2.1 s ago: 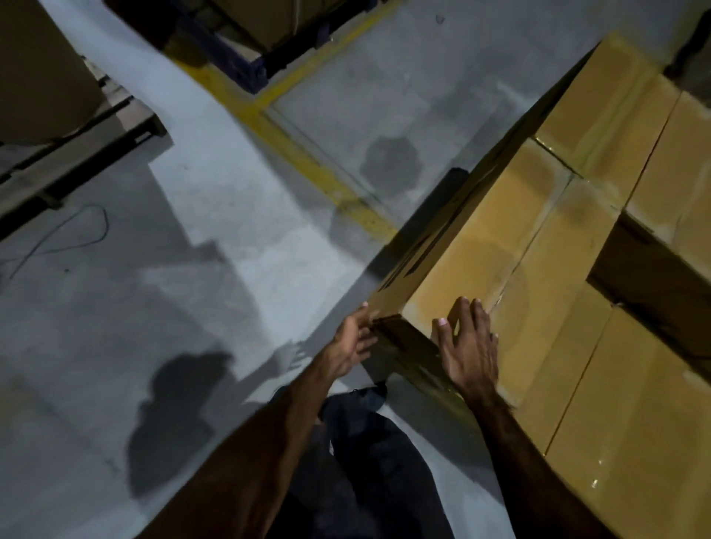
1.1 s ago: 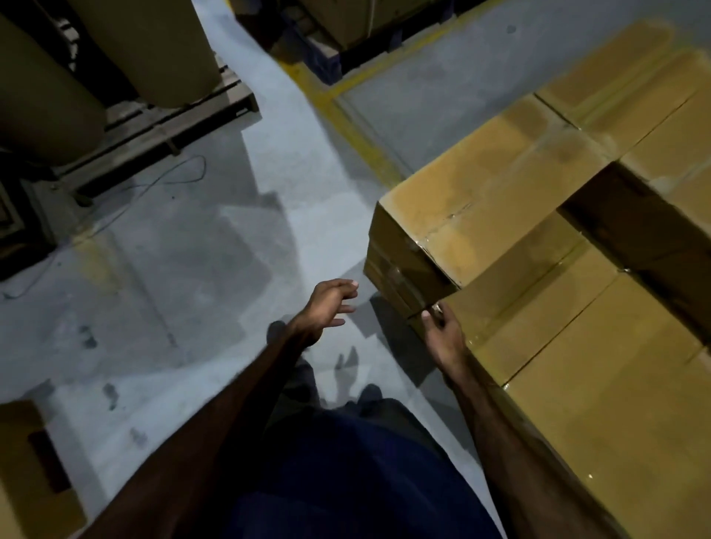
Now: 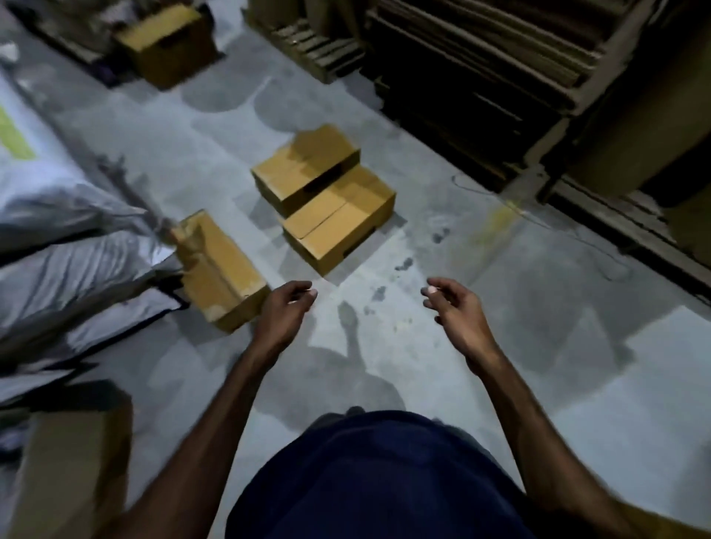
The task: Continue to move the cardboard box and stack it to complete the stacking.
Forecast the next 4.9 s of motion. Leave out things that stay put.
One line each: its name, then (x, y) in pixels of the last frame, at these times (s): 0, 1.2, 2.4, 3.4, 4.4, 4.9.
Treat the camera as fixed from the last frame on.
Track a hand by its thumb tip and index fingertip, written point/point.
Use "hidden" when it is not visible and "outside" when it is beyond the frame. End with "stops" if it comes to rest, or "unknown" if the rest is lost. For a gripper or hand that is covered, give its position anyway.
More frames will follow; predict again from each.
brown Crompton ceiling fan box: (340, 218) (340, 218) (354, 212) (375, 179) (491, 427) outside
left hand: (313, 291)/(313, 285) (283, 149)/(281, 151) (305, 206)/(302, 216) (363, 77)/(363, 96) (625, 303)/(610, 330) outside
right hand: (430, 288)/(426, 283) (344, 157)/(344, 161) (345, 218)/(346, 237) (414, 121)/(410, 140) outside outside

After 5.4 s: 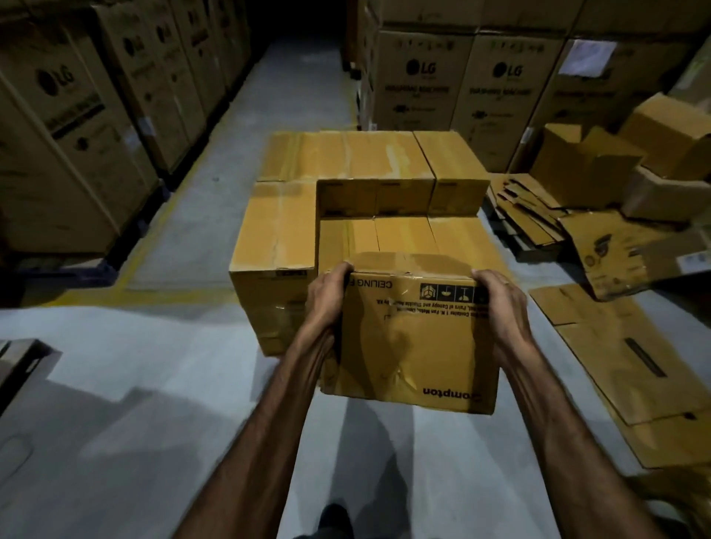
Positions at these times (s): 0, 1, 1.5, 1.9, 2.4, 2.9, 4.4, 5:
brown Crompton ceiling fan box: (411, 328) (376, 212) (366, 223) (360, 227) (358, 224) (357, 221) (352, 226) (350, 220)
left hand: (351, 257)/(355, 272) (345, 222)/(334, 218) (332, 266)/(327, 250) (328, 276)/(320, 260) (332, 272)/(319, 259) (340, 261)/(321, 256) (319, 276)/(311, 262) (314, 275)/(310, 269)
right hand: (479, 269)/(467, 279) (417, 222)/(423, 214) (407, 255)/(411, 241) (402, 265)/(403, 252) (400, 261)/(398, 251) (397, 259)/(396, 249) (384, 273)/(390, 270) (384, 269)/(387, 267)

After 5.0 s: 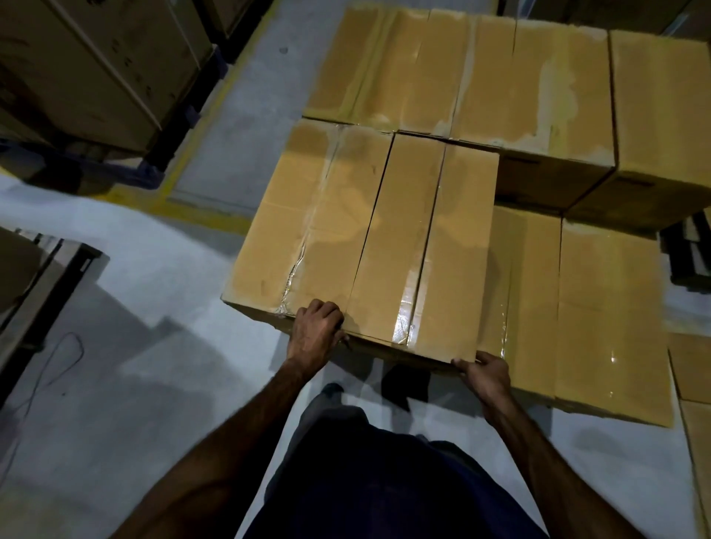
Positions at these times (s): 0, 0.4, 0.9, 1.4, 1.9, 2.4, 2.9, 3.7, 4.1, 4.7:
left hand: (340, 337)/(336, 325) (341, 336)/(336, 326) (351, 338)/(341, 317) (381, 269)/(371, 237) (411, 207)/(393, 176) (422, 183)/(406, 152) stops
right hand: (452, 360)/(459, 357) (455, 360)/(459, 360) (457, 363)/(462, 356) (459, 322)/(476, 311) (477, 207)/(485, 200) (476, 167)/(496, 148) (482, 161)/(498, 145) stops

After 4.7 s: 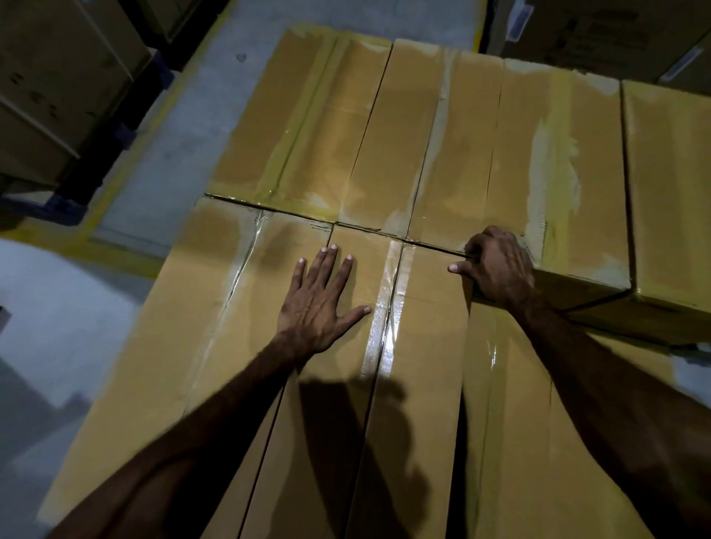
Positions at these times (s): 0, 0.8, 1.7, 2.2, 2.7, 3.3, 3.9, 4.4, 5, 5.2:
left hand: (367, 303)/(345, 254) (364, 305)/(341, 260) (298, 521)/(273, 472) outside outside outside unknown
right hand: (448, 269)/(469, 256) (447, 282)/(473, 260) (417, 493)/(433, 468) outside outside outside outside unknown

